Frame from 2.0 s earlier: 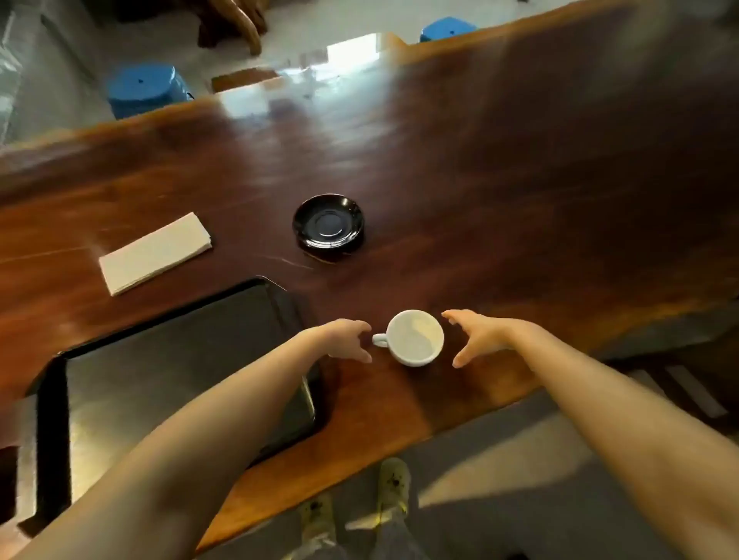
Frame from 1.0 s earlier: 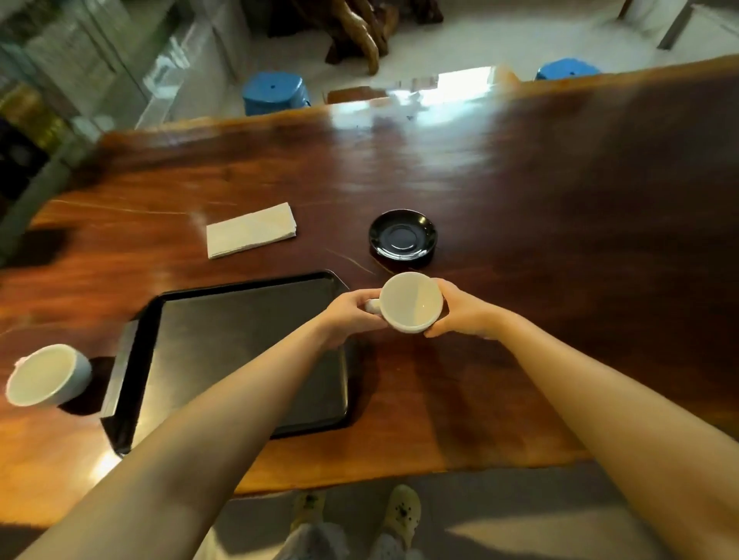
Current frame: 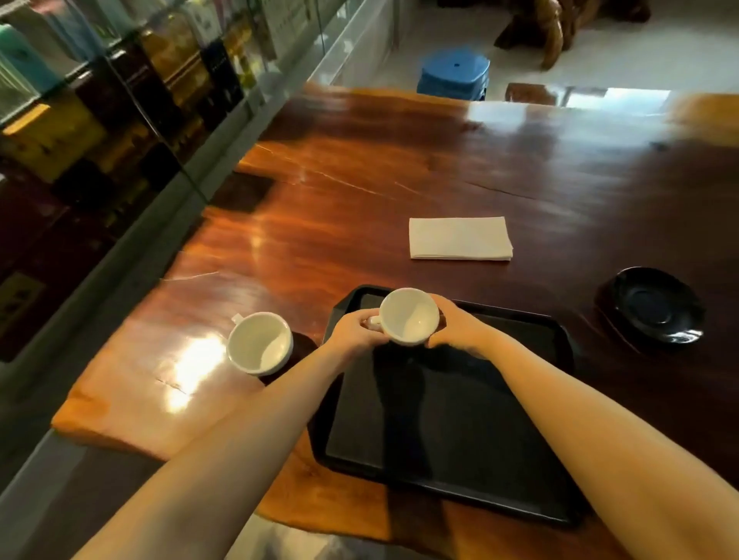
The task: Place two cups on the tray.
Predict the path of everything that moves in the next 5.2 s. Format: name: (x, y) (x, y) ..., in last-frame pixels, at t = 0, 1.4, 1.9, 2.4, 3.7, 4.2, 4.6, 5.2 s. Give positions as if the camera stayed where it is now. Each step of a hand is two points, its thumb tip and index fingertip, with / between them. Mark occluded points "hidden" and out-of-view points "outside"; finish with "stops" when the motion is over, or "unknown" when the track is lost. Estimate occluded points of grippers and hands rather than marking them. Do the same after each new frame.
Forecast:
large white cup: (260, 343) (260, 343) (260, 343) (260, 343) (468, 295) (521, 338) stops
left hand: (390, 342)/(386, 315) (254, 283)/(259, 278) (206, 337)/(211, 330) (240, 334)/(247, 306) (433, 279)/(430, 265) (487, 346)/(478, 336) (488, 360)/(477, 351) (493, 363)/(481, 347)
right hand: (428, 348)/(416, 300) (375, 285)/(360, 259) (303, 338)/(290, 297) (280, 367)/(261, 326) (486, 324)/(484, 274) (556, 351)/(549, 319) (559, 359)/(545, 330) (559, 357)/(544, 334)

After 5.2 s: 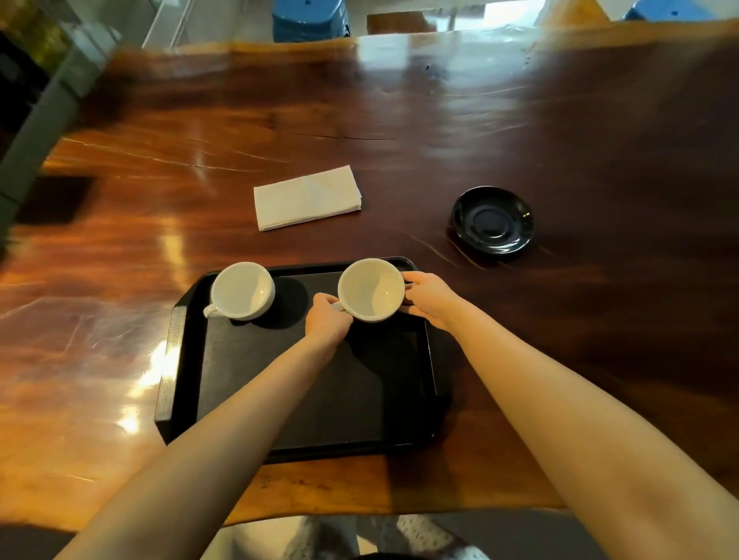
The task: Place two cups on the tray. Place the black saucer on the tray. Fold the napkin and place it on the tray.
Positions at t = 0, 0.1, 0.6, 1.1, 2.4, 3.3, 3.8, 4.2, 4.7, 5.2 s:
black saucer: (492, 221) (492, 221) (492, 221) (492, 221) (491, 229) (313, 244) (261, 375) (264, 392) stops
left hand: (346, 317)/(337, 304) (345, 320)/(332, 299) (411, 257)/(395, 258) (488, 199)/(454, 209) (457, 233)/(454, 215) (265, 273)/(261, 243) (201, 404)/(203, 376) (208, 410)/(204, 390) (172, 305)/(180, 292) (256, 214)/(242, 204)
right hand: (404, 294)/(393, 275) (408, 294)/(394, 276) (488, 269)/(478, 263) (549, 213)/(555, 214) (537, 230)/(530, 205) (360, 235)/(345, 196) (293, 367)/(279, 336) (292, 383)/(282, 355) (285, 347)/(282, 323) (314, 198)/(327, 183)

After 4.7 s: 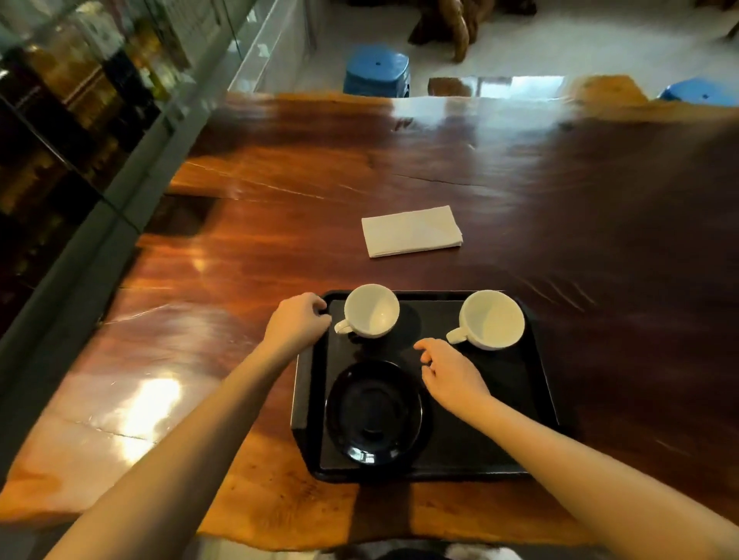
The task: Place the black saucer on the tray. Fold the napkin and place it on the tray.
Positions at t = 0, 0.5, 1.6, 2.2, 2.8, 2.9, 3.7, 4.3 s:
white paper napkin: (411, 231) (409, 230) (399, 237) (410, 220) (418, 241) (418, 242) (424, 246) (424, 252)
left hand: (325, 315)/(323, 305) (375, 241)/(357, 231) (379, 227)/(354, 209) (402, 200)/(406, 190) (430, 243)/(432, 223) (432, 248)/(432, 225) (440, 259)/(440, 240) (420, 238)/(409, 221)
right hand: (424, 364)/(415, 342) (436, 231)/(441, 219) (422, 228)/(427, 205) (406, 230)/(435, 213) (452, 235)/(441, 226) (455, 228)/(441, 226) (453, 240)/(443, 219) (436, 253)/(428, 224)

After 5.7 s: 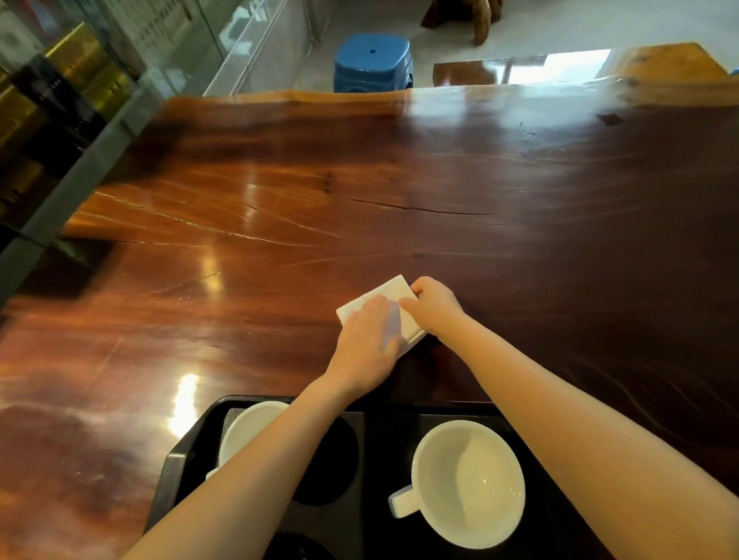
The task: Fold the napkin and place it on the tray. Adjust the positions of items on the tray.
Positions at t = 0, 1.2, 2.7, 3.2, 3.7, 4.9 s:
white paper napkin: (383, 312) (389, 278) outside outside outside outside
left hand: (400, 328)/(392, 303) (338, 254)/(362, 267) outside outside outside outside
right hand: (405, 298)/(409, 300) (431, 232)/(425, 254) outside outside outside outside/(508, 531)

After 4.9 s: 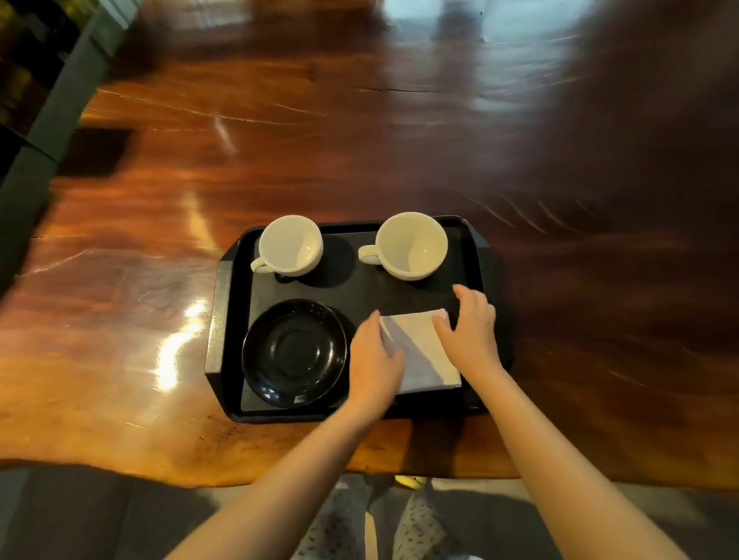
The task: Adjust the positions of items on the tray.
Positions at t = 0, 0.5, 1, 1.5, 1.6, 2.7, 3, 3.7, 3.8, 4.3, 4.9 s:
small white cup: (290, 246) (290, 246) (290, 246) (290, 246) (290, 246) (290, 246) (290, 246) (290, 246) (290, 246) (295, 245) (309, 249)
left hand: (395, 341)/(374, 305) (387, 362)/(370, 320) (398, 364)/(375, 323) (397, 365)/(376, 324) (396, 365)/(376, 323) (318, 346)/(308, 307) (244, 358)/(232, 323) (251, 356)/(253, 326) (252, 338)/(244, 310) (262, 264)/(271, 238) (274, 260)/(287, 236)
right hand: (439, 312)/(455, 281) (434, 343)/(447, 313) (439, 342)/(451, 311) (439, 341)/(452, 312) (439, 341)/(452, 311) (446, 323)/(449, 297) (359, 330)/(359, 308) (349, 332)/(352, 307) (344, 323)/(351, 298) (302, 283)/(329, 243) (308, 281)/(335, 248)

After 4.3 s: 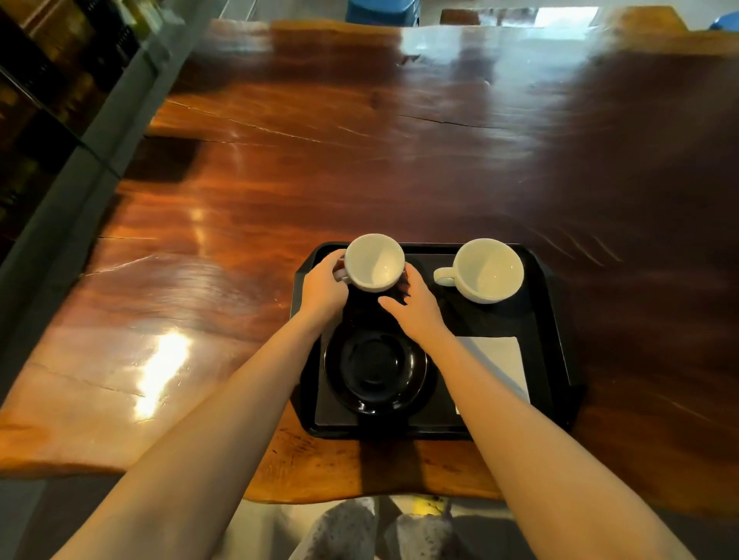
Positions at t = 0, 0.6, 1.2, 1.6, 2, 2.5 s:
left hand: (342, 278)/(349, 254) (352, 275)/(364, 253) (331, 335)/(346, 313) (328, 341)/(347, 317) (329, 368)/(328, 326) (335, 393)/(325, 352)
right hand: (380, 299)/(403, 262) (385, 298)/(409, 268) (425, 331)/(421, 324) (424, 339)/(420, 325) (470, 383)/(489, 348) (468, 378)/(487, 341)

